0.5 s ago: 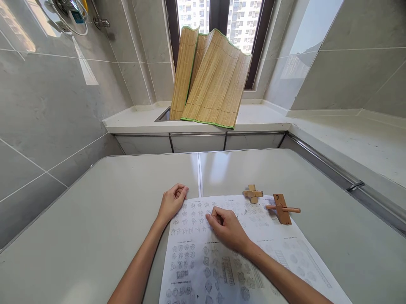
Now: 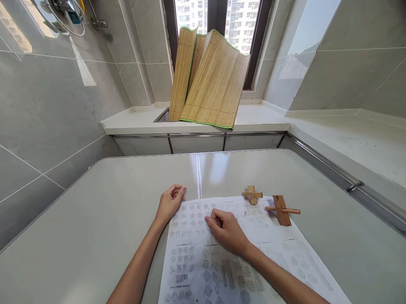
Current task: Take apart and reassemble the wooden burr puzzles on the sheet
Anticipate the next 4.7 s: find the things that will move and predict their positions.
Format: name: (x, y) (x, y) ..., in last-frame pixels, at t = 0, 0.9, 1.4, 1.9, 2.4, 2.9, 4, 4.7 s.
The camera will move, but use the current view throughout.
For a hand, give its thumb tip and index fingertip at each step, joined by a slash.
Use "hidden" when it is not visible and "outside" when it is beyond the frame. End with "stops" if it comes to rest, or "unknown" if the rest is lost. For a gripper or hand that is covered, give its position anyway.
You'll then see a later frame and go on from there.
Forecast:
dark wooden notched slat: (282, 210) (282, 210) (282, 210) (282, 210) (281, 206) (233, 199) (210, 199) (214, 205)
dark wooden slat with side notch: (290, 211) (290, 211) (290, 211) (290, 211) (293, 211) (229, 203) (208, 206) (208, 208)
dark wooden slat with centre slot: hidden hidden hidden hidden hidden (233, 209) (207, 208) (214, 213)
left hand: (186, 188)/(187, 192) (186, 187)/(186, 192) (187, 187)/(187, 192) (187, 187)/(187, 192) (186, 188)/(187, 192) (196, 195)/(197, 198) (208, 213)/(211, 197) (216, 220)/(214, 200)
right hand: (207, 218)/(218, 227) (209, 218)/(220, 227) (220, 202)/(229, 215) (262, 193)/(259, 213) (278, 205)/(278, 212) (224, 212)/(222, 225) (226, 203)/(226, 223) (221, 206)/(233, 223)

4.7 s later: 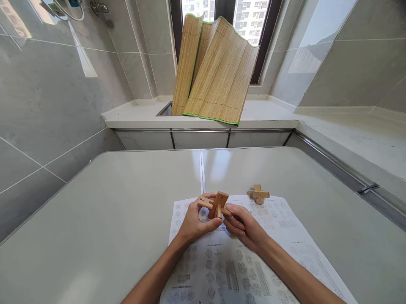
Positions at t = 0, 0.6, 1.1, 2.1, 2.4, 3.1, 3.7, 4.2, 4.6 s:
dark wooden notched slat: (219, 203) (221, 195) (222, 195) (220, 198) (206, 186) (195, 197) (197, 199) hidden hidden
dark wooden slat with side notch: (213, 207) (215, 196) (214, 194) (218, 188) (226, 188) (223, 197) (219, 201) (221, 208) (222, 210)
dark wooden slat with centre slot: (219, 212) (219, 201) (219, 201) (226, 189) (229, 191) (227, 200) (224, 203) (219, 209) (220, 211)
left hand: (221, 219)/(219, 198) (218, 205)/(217, 200) (219, 205)/(216, 198) (215, 202)/(210, 204) (199, 189)/(200, 192) (196, 194)/(195, 197) (194, 203)/(196, 200) (210, 199)/(212, 206) (210, 202)/(213, 206)
right hand: (227, 205)/(239, 223) (230, 201)/(233, 213) (229, 201)/(234, 212) (231, 198)/(237, 212) (236, 195)/(237, 205) (236, 197)/(231, 202) (233, 199)/(233, 207) (230, 204)/(223, 201) (231, 207)/(216, 202)

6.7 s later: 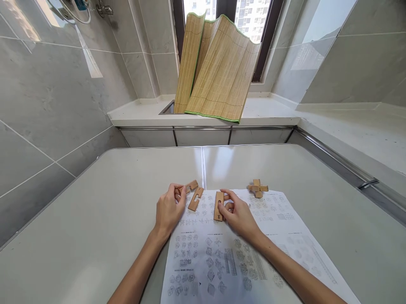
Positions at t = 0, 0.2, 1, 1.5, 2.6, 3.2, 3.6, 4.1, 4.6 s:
dark wooden slat with centre slot: (219, 206) (220, 207) (218, 206) (214, 205) (201, 198) stops
pale wooden notched block: (258, 190) (258, 190) (258, 190) (258, 190) (258, 190) (255, 182) (235, 187) (215, 225) (210, 220)
pale wooden C-shaped block: (263, 188) (263, 188) (263, 188) (263, 188) (263, 188) (262, 185) (241, 191) (220, 219) (203, 216)
pale wooden block with stamped end: (256, 184) (256, 184) (256, 184) (256, 184) (256, 184) (254, 181) (236, 183) (212, 213) (211, 207)
left hand: (186, 189)/(184, 192) (188, 195)/(185, 195) (192, 198)/(189, 194) (193, 199)/(192, 195) (200, 208)/(201, 188) (202, 207)/(206, 196) (205, 209)/(207, 201) (215, 229)/(217, 213) (212, 227)/(211, 208)
right hand: (220, 204)/(219, 193) (220, 204)/(220, 192) (220, 204)/(218, 193) (218, 205)/(215, 196) (234, 185)/(228, 192) (254, 179)/(247, 181) (226, 195)/(223, 206) (209, 235)/(223, 251) (210, 226)/(208, 224)

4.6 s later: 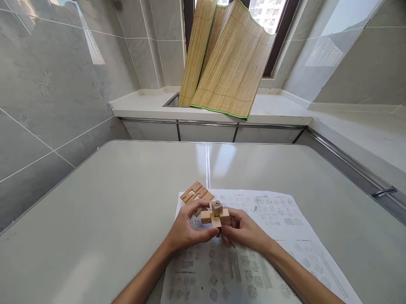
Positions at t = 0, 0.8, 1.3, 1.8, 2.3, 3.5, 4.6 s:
pale wooden notched block: (216, 221) (215, 217) (216, 221) (214, 219) (207, 211) (210, 206) (210, 206)
pale wooden C-shaped block: (208, 216) (207, 214) (207, 215) (211, 205) (215, 200) (216, 207) (213, 211)
pale wooden block with stamped end: (217, 208) (218, 208) (215, 208) (221, 199) (225, 194) (228, 193) (216, 211)
left hand: (219, 231)/(217, 208) (217, 229)/(211, 206) (217, 228)/(216, 209) (214, 228)/(219, 200) (206, 221)/(220, 216) (213, 214)/(211, 213) (209, 223)/(204, 220)
right hand: (216, 229)/(214, 226) (219, 217)/(218, 215) (221, 215)/(216, 210) (224, 208)/(218, 201) (226, 205)/(221, 200) (230, 203)/(228, 201) (227, 211)/(222, 207)

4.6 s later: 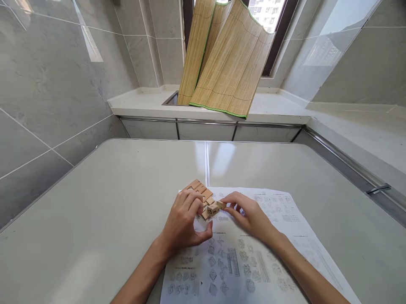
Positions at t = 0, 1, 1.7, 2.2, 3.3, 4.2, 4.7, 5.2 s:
pale wooden C-shaped block: (207, 213) (207, 213) (207, 213) (207, 213) (207, 213) (197, 222) stops
pale wooden block with stamped end: (214, 209) (217, 217) (214, 215) (214, 215) (214, 215) (198, 232) stops
left hand: (207, 220)/(203, 217) (211, 224)/(207, 223) (204, 205)/(200, 203) (171, 174)/(170, 176) (177, 178)/(176, 183) stops
right hand: (226, 208)/(221, 204) (230, 218)/(222, 212) (233, 205)/(223, 204) (234, 202)/(227, 204) (232, 202)/(225, 205) (212, 219)/(206, 213) (215, 217)/(208, 217) (215, 217)/(209, 217)

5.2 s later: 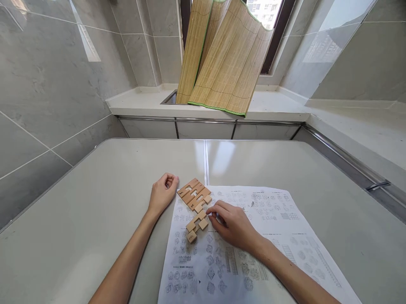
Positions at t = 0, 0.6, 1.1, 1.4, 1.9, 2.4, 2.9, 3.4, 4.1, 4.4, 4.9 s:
dark wooden notched slat: (188, 187) (188, 187) (206, 188) (218, 187) (224, 189) (229, 189) (208, 189) (204, 179) (221, 194) (214, 193) (218, 204)
left hand: (179, 178)/(177, 183) (186, 183)/(185, 186) (198, 196)/(190, 193) (198, 196)/(190, 197) (197, 196)/(189, 196) (197, 185)/(190, 185) (198, 181)/(184, 178) (188, 184)/(185, 181) (203, 192)/(193, 198) (196, 196)/(192, 195) (195, 198)/(192, 197)
right hand: (214, 215)/(208, 216) (213, 216)/(208, 217) (215, 216)/(209, 217) (217, 216)/(212, 218) (218, 214)/(214, 217) (220, 207)/(215, 208) (222, 203)/(216, 205) stops

